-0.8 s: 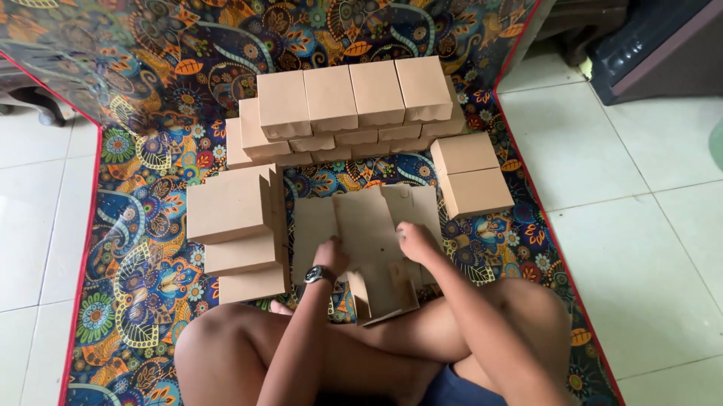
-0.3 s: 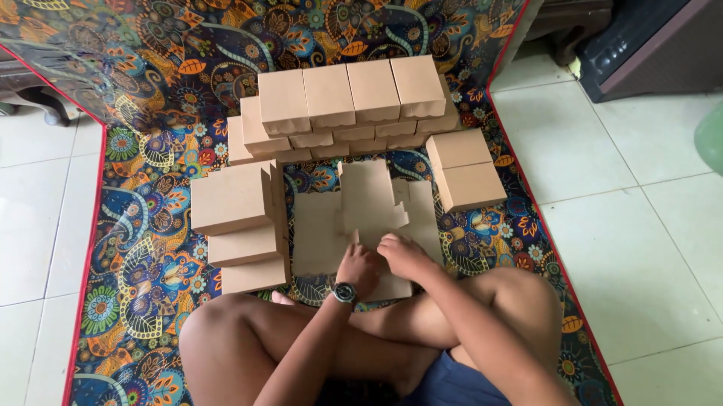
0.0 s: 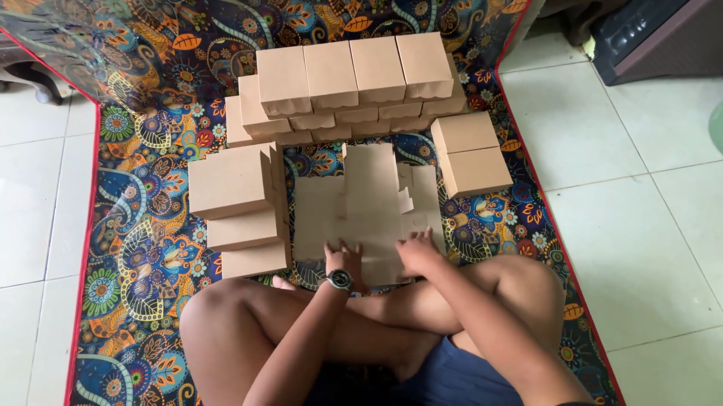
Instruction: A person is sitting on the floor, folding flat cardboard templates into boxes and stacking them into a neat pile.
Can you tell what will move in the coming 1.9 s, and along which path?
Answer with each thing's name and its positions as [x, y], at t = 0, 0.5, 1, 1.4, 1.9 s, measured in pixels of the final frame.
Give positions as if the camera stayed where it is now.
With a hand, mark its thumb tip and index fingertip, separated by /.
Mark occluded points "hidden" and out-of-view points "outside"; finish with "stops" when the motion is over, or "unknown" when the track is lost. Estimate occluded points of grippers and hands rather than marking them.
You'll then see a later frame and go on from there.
left hand: [371, 291]/[357, 246] [352, 271]/[348, 257] [352, 262]/[345, 253] [358, 243]/[363, 229] [362, 269]/[362, 227]
right hand: [399, 271]/[398, 246] [397, 258]/[393, 247] [408, 268]/[405, 268] [379, 243]/[375, 222] [387, 264]/[382, 228]

